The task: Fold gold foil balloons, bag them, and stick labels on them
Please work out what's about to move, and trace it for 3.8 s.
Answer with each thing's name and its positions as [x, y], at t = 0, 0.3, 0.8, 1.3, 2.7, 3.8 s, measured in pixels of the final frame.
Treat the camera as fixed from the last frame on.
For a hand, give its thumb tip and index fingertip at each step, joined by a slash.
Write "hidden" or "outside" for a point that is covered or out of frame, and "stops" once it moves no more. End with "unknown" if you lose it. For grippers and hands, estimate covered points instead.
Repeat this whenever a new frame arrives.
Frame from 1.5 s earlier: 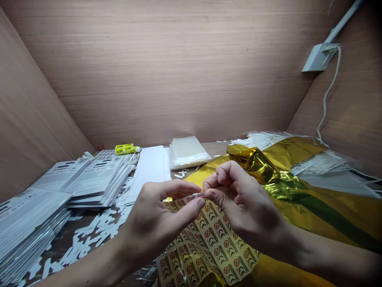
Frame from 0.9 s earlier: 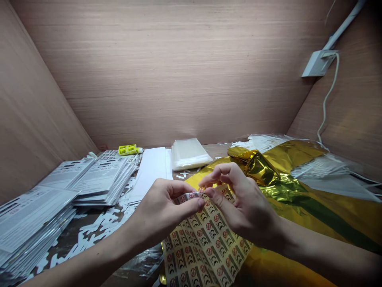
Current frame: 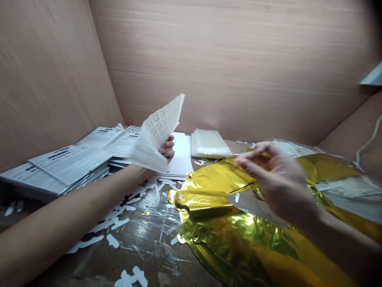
sheet of CE warning stickers: [156, 134] [150, 141] [152, 139] [152, 139] [154, 140] [156, 141]
gold foil balloon: [263, 191] [263, 191] [263, 191] [263, 191] [251, 201] [264, 214]
small CE sticker: [236, 162] [195, 194] [193, 196] [193, 197] [193, 198] hidden
left hand: [172, 140]/[173, 139] [170, 144]/[173, 146] [170, 144]/[175, 147] stops
right hand: [238, 163]/[252, 159] [194, 190]/[206, 183] [193, 193]/[206, 186] [193, 192]/[206, 186] [202, 235]/[209, 231] [236, 251]/[224, 253]

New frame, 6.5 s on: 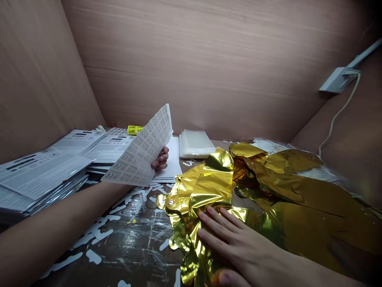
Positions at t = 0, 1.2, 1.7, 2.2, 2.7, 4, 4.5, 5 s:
sheet of CE warning stickers: [143, 150] [191, 156] [199, 214] [204, 206] [204, 206] [206, 206] [204, 206] [211, 212]
gold foil balloon: [218, 195] [274, 219] stops
left hand: [157, 140]/[165, 153] [179, 149]/[172, 163] [208, 183]/[206, 179] [212, 177]/[213, 179] [212, 177]/[213, 181] [216, 181]/[212, 186] [213, 182]/[210, 184] [212, 190]/[211, 197]
right hand: [218, 283]/[195, 233] [216, 173]/[208, 160] [213, 175]/[210, 170] [218, 174]/[219, 169] [221, 173]/[227, 168] [226, 167]/[232, 173] [221, 169]/[222, 163] [221, 176]/[219, 161]

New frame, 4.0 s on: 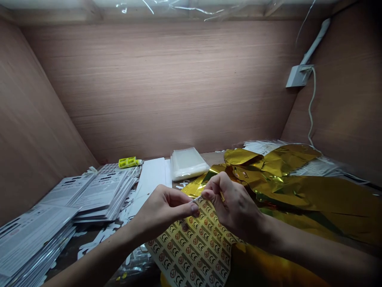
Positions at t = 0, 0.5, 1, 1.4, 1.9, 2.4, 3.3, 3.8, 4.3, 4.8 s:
sheet of CE warning stickers: [194, 243] [192, 243] [200, 250] [186, 223] [163, 179] [167, 178] [169, 178] stops
small CE sticker: [199, 200] [197, 199] [200, 207] [212, 177] [184, 272] [187, 279] [190, 278] [190, 280] [190, 278] [189, 277]
left hand: [201, 208]/[201, 214] [199, 210]/[199, 212] [201, 219]/[202, 227] [171, 185]/[169, 191] [154, 174]/[161, 173] [155, 174]/[164, 173] [157, 175]/[166, 175] stops
right hand: [209, 190]/[214, 197] [206, 193]/[204, 187] [205, 202]/[200, 186] [220, 178]/[242, 174] [189, 270]/[192, 244] [192, 277]/[194, 256] [193, 275]/[199, 257] [193, 278]/[201, 258] [194, 274]/[201, 255] [196, 273]/[195, 255]

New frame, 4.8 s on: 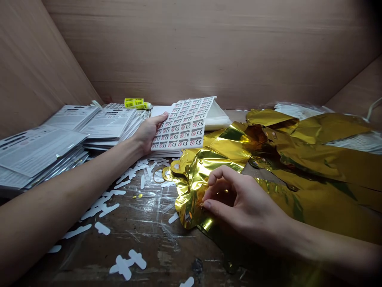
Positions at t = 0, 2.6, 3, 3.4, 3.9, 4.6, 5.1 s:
sheet of CE warning stickers: [183, 124] [179, 128] [180, 130] [180, 128] [184, 140] [215, 184] [225, 191]
gold foil balloon: [227, 163] hidden hidden [312, 120] stops
left hand: [169, 115]/[179, 117] [170, 118]/[177, 118] [171, 120]/[177, 120] [168, 117]/[174, 120] [176, 114]/[174, 121] [219, 143]/[214, 152] [221, 151]/[220, 158]

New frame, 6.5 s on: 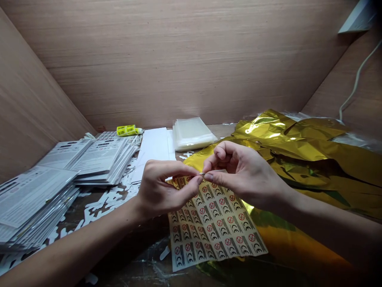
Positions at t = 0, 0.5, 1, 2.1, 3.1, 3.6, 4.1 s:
sheet of CE warning stickers: [210, 222] [210, 222] [212, 223] [210, 219] [221, 215] [136, 147] [146, 147]
small CE sticker: hidden hidden hidden [205, 173] [224, 150] [191, 189] [181, 193]
left hand: [200, 178]/[202, 181] [201, 181]/[205, 182] [202, 181]/[205, 182] [203, 181]/[202, 180] [192, 164]/[191, 176] [140, 141]/[155, 159] [141, 140]/[158, 159]
right hand: [204, 176]/[223, 164] [206, 178]/[222, 165] [205, 176]/[221, 166] [212, 169]/[221, 171] [230, 147]/[254, 146] [191, 190]/[200, 176] [180, 191]/[186, 176]

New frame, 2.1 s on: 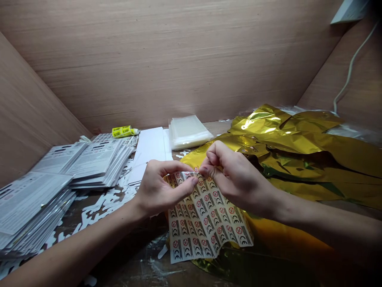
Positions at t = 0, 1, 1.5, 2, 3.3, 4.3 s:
sheet of CE warning stickers: [204, 217] [215, 212] [130, 148] [139, 148] [150, 149] [151, 152]
gold foil balloon: [269, 225] [269, 225] [269, 225] [269, 225] [269, 225] [225, 202]
small CE sticker: [199, 171] [213, 148] [185, 188] [177, 192] stops
left hand: [197, 179]/[196, 178] [185, 163]/[185, 175] [133, 142]/[150, 160] [133, 141]/[153, 160] [148, 148]/[152, 153] [152, 149]/[151, 153]
right hand: [206, 167]/[214, 169] [219, 145]/[242, 143] [186, 189]/[194, 175] [176, 190]/[181, 175] [177, 194]/[174, 180] [200, 238]/[190, 226]

